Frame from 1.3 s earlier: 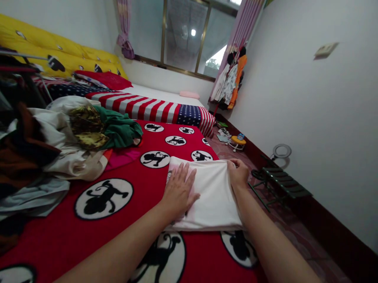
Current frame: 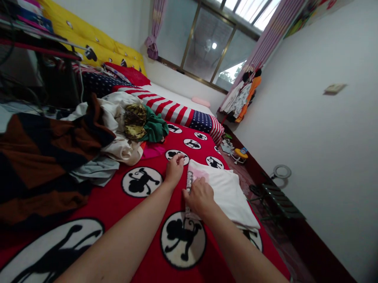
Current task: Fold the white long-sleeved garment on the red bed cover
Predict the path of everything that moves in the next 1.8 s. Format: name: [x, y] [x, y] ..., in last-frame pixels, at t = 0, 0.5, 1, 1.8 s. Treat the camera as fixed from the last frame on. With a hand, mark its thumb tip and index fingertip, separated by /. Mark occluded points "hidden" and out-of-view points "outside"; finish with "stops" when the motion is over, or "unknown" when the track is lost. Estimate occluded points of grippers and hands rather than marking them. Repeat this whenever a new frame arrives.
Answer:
white long-sleeved garment with pink print: [220, 195] [226, 170] [198, 173] [193, 185]
left hand: [181, 159]/[184, 156] [179, 155]/[180, 154] [156, 136]/[166, 142] [175, 158]/[170, 148]
right hand: [184, 188]/[193, 184] [225, 152]/[223, 152] [228, 168]/[227, 167] [213, 184]/[216, 183]

